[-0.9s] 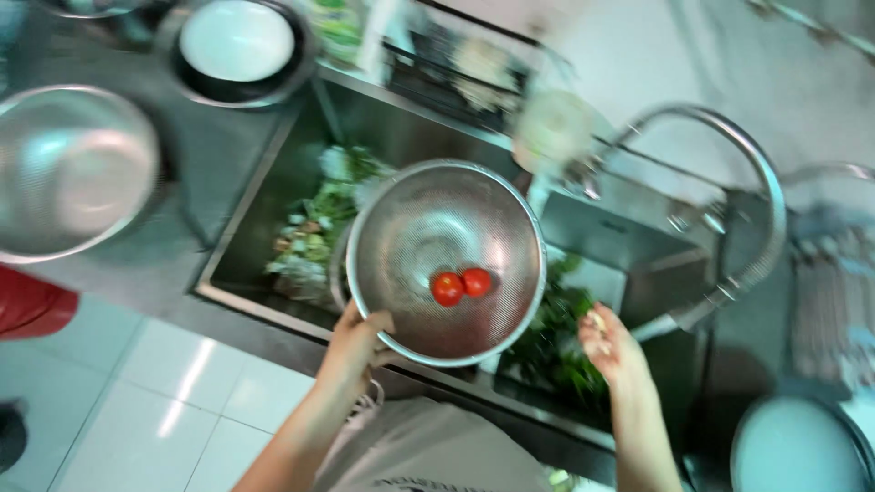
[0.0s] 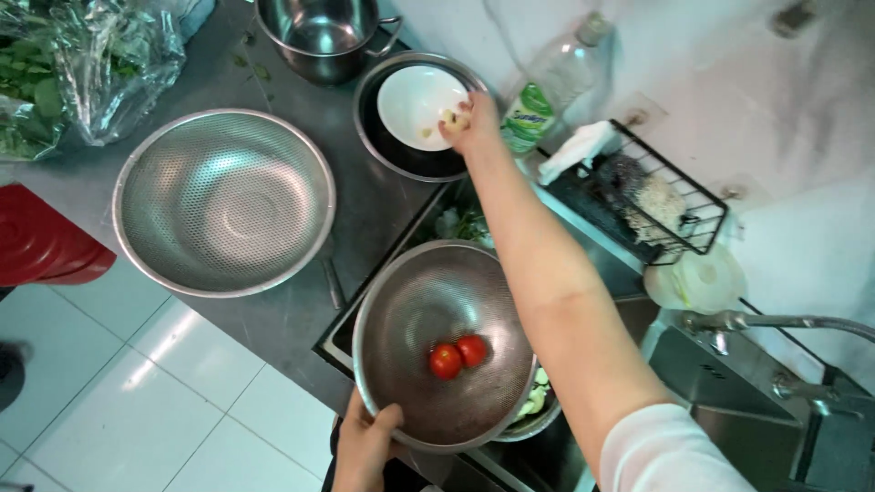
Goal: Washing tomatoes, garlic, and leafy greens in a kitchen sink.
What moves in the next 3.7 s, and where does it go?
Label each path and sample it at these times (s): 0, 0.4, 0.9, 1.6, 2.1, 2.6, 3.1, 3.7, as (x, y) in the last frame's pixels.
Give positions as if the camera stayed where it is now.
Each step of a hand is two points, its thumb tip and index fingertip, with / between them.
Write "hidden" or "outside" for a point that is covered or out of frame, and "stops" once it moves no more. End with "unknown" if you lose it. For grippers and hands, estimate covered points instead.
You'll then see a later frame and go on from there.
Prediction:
metal mesh colander: (446, 346) (473, 337) (585, 401) (624, 389) (640, 384) (642, 388) (629, 382) (606, 366)
red tomato: (444, 361) (467, 358) (540, 420) outside outside outside outside outside
red tomato: (472, 351) (495, 351) (562, 439) outside outside outside outside outside
left hand: (396, 406)/(376, 376) (416, 398)/(408, 364) (513, 446)/(515, 390) (558, 438)/(559, 399) (570, 441)/(568, 421) (572, 446)/(569, 427) (563, 443)/(560, 422) (542, 431)/(538, 408)
right hand: (471, 91)/(465, 96) (508, 173)/(496, 174) (533, 454)/(549, 403) outside outside outside outside outside

